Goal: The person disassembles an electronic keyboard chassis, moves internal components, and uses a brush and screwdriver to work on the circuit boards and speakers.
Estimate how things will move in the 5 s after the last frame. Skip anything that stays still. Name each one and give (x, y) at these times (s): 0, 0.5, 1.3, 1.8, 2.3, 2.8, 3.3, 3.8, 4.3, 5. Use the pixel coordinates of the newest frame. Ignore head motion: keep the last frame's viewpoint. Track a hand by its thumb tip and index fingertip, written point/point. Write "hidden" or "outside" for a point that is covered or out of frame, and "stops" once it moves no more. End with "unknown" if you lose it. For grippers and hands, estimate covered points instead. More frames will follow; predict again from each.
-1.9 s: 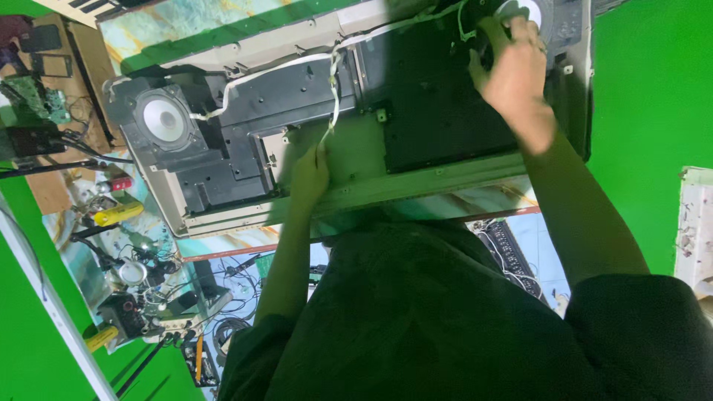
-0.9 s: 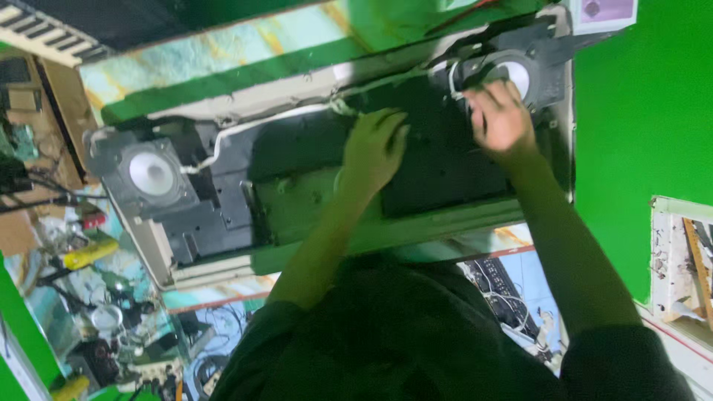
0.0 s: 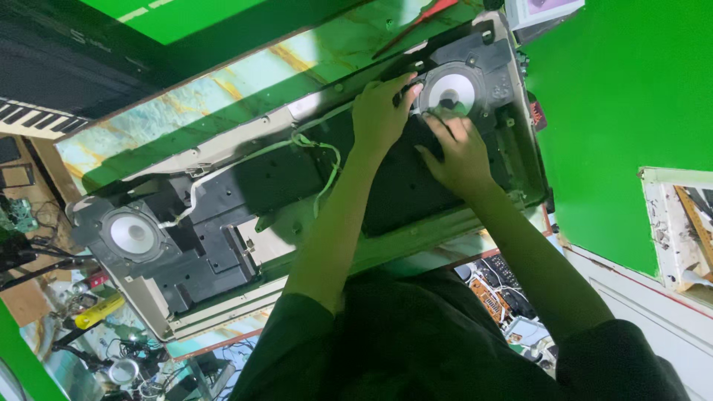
left hand: (416, 85)/(411, 72) (409, 86)/(409, 75) (326, 240)/(323, 254) outside outside outside outside outside outside outside
right hand: (421, 148)/(428, 117) (440, 104)/(428, 86) (412, 207)/(411, 195) (300, 375)/(275, 374) outside outside outside outside outside outside

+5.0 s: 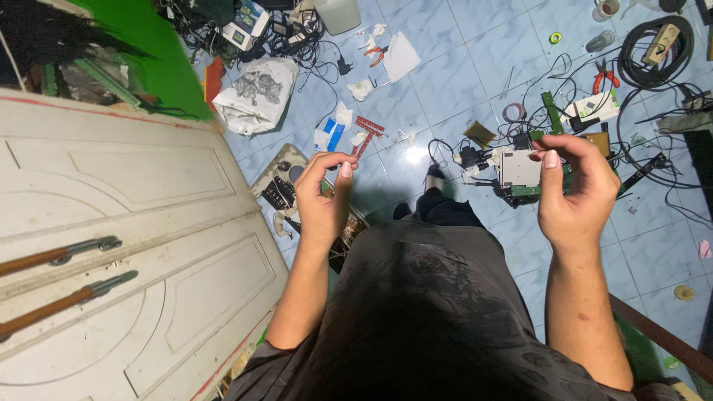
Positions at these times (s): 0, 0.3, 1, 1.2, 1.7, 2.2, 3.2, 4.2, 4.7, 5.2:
left hand: (350, 165)/(351, 159) (377, 105)/(380, 100) outside outside outside outside outside outside outside outside
right hand: (549, 151)/(548, 145) (594, 94)/(593, 90) outside outside outside outside outside outside outside outside

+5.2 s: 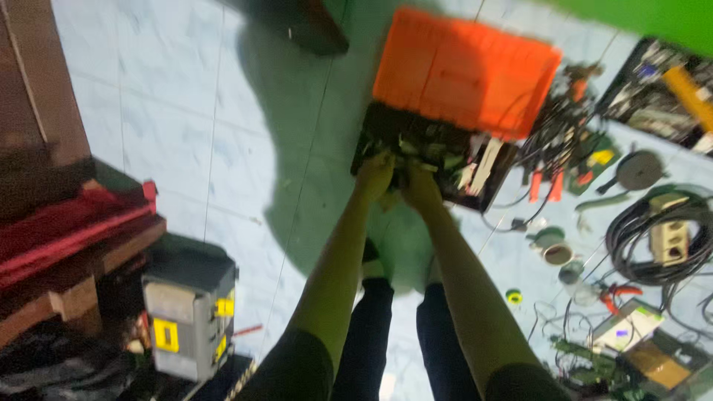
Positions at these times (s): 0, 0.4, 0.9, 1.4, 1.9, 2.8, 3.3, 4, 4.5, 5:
long screwdriver with orange and black handle: hidden (402, 160) (424, 190) (513, 375) hidden hidden hidden hidden hidden outside
left hand: (395, 156)/(391, 146) (386, 146)/(387, 139) (403, 169)/(391, 155) (474, 296)/(474, 276) unknown
right hand: (398, 179)/(400, 166) (404, 170)/(405, 160) (438, 212)/(436, 215) outside unknown

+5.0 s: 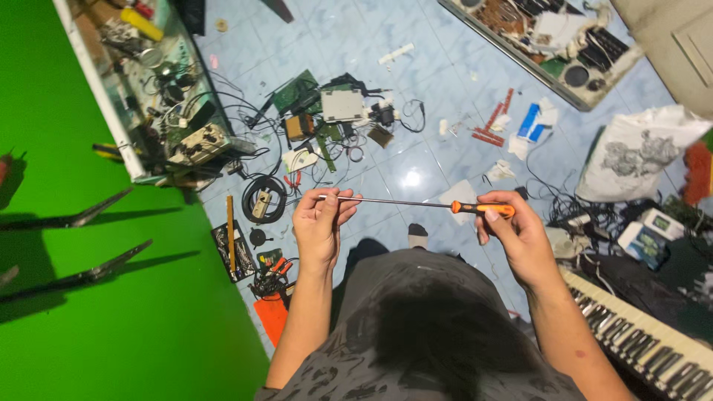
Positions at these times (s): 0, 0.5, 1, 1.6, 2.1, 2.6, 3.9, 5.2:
long screwdriver with orange and black handle: (429, 205) (465, 117) outside outside outside outside outside outside
left hand: (332, 195)/(336, 192) (375, 78)/(381, 78) outside outside outside outside outside outside
right hand: (490, 213)/(480, 206) (505, 137)/(507, 127) outside outside outside outside outside outside

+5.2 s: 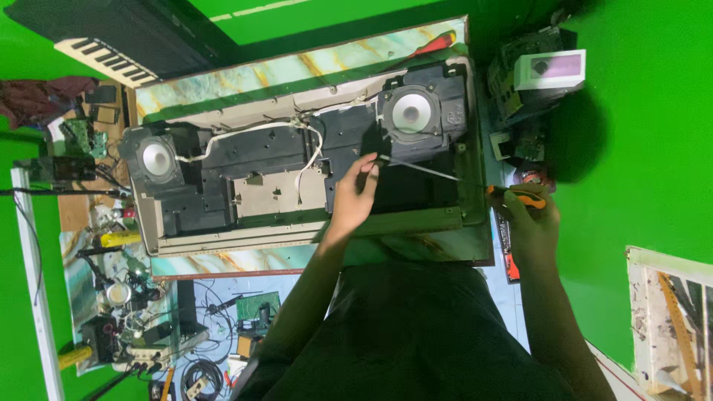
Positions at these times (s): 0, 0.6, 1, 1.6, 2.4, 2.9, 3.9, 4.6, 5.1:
long screwdriver with orange and black handle: (468, 183) (468, 163) (481, 165) (492, 162) (470, 175) (407, 199) (320, 262) (333, 255) (333, 255)
left hand: (375, 170)/(374, 155) (386, 147)/(379, 129) (385, 147)/(389, 118) (404, 140)/(398, 108) (368, 160)/(364, 160) (346, 201)/(346, 196) (265, 268)/(267, 266) (286, 258)/(283, 253) (290, 276)/(290, 269)
right hand: (508, 196)/(512, 190) (500, 177)/(507, 174) (510, 177)/(517, 173) (526, 179)/(531, 177) (495, 187)/(503, 183) (436, 201)/(444, 195) (340, 270)/(342, 258) (353, 269)/(362, 253) (388, 320)/(402, 311)

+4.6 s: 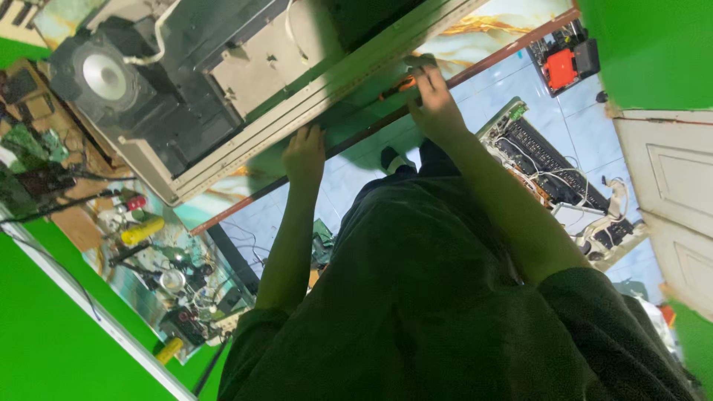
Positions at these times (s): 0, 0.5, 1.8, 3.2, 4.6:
small teal-handled brush: hidden hidden hidden (519, 50) (688, 87)
left hand: (323, 133)/(317, 129) (349, 112)/(345, 102) outside (507, 48)/(513, 40) (689, 57)/(686, 53)
right hand: (409, 101)/(414, 69) (497, 103)/(515, 77) outside (511, 69)/(520, 56) (682, 111)/(674, 112)

